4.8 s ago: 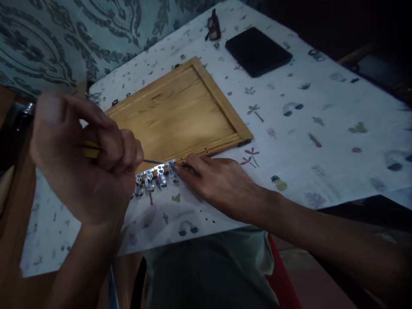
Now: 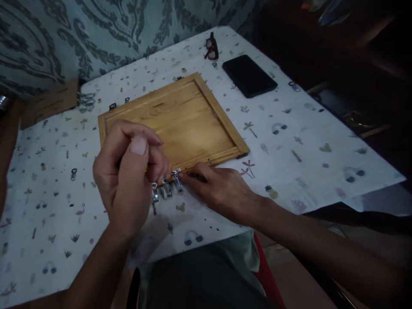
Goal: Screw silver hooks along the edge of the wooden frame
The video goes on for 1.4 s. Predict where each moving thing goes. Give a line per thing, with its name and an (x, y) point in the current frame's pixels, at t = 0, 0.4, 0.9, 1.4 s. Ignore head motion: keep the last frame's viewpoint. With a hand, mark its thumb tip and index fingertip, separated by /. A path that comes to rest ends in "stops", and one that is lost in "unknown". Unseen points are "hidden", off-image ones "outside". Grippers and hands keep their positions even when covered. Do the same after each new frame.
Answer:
screwdriver with yellow and black handle: hidden hidden (174, 163) (172, 154)
left hand: (148, 130)/(158, 146) (163, 130)/(170, 127) (192, 99)/(194, 122) (213, 121)/(219, 135)

